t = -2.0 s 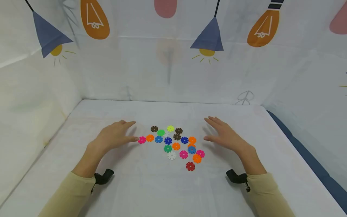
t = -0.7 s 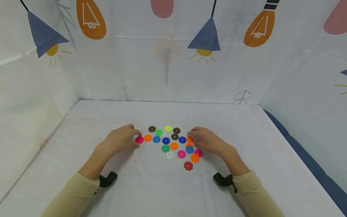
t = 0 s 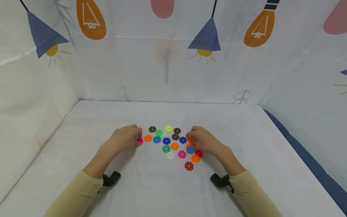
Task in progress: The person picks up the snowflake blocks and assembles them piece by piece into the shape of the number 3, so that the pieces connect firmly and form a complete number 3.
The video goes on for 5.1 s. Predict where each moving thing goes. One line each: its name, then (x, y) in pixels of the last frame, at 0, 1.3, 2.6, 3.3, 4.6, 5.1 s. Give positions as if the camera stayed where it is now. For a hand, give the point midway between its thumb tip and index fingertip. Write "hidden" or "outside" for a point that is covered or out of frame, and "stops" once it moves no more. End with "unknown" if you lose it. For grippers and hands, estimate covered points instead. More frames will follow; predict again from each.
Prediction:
pink snowflake block: (140, 141) (145, 136) (162, 127) (166, 123) stops
orange snowflake block: (190, 139) (192, 136) (179, 126) (174, 123) stops
left hand: (138, 144) (143, 137) (162, 127) (165, 124) stops
right hand: (189, 143) (192, 137) (180, 127) (175, 124) stops

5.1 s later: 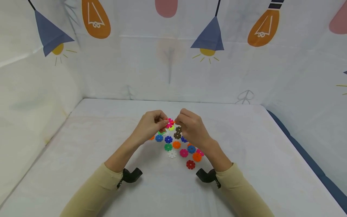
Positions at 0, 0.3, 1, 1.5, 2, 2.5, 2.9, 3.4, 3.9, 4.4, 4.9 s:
orange snowflake block: (175, 122) (172, 122) (174, 120) (174, 119) (173, 116) (172, 116) (173, 116) (172, 116) (173, 117) (172, 118) (176, 121)
dark blue snowflake block: (184, 139) (184, 139) (184, 139) (184, 139) (183, 141) (183, 139) (184, 140) (184, 136) (187, 127) (189, 121) (189, 117)
right hand: (177, 123) (174, 124) (180, 123) (183, 142) (183, 143) (184, 143) (183, 141) (184, 137) (188, 128) (190, 121) (191, 117)

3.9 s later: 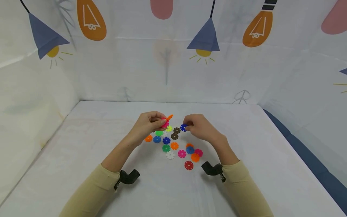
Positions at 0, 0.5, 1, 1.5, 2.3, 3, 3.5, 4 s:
dark blue snowflake block: (184, 127) (185, 121) (185, 117) (181, 120) stops
right hand: (185, 129) (187, 122) (188, 118) (183, 121) (182, 121) (181, 122) (182, 121) (182, 119)

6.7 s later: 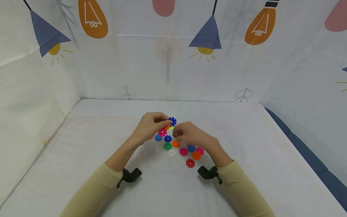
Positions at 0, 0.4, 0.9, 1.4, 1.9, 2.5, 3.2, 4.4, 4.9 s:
orange snowflake block: (176, 143) (176, 143) (175, 144) (176, 145) (176, 145) (176, 136) (180, 122) (177, 121) (176, 121)
right hand: (174, 139) (173, 145) (173, 146) (175, 147) (176, 145) (176, 135) (181, 121) (179, 121) (177, 121)

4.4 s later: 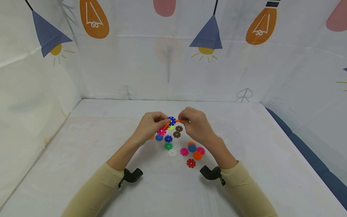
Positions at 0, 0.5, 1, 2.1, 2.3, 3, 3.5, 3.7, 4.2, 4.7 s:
right hand: (180, 121) (178, 121) (178, 120) (175, 121) (175, 120) (176, 123) (174, 135) (175, 136) (176, 138) (177, 139)

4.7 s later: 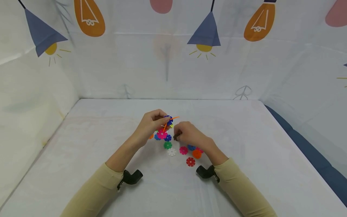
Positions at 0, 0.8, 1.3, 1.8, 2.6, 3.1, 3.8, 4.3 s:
orange snowflake block: (175, 118) (171, 113) (170, 112) (173, 115) (174, 119) stops
brown snowflake block: (177, 137) (180, 118) (182, 113) (182, 113) (181, 117) stops
right hand: (176, 138) (179, 118) (183, 112) (183, 111) (180, 115) (179, 117) (178, 119) (178, 115)

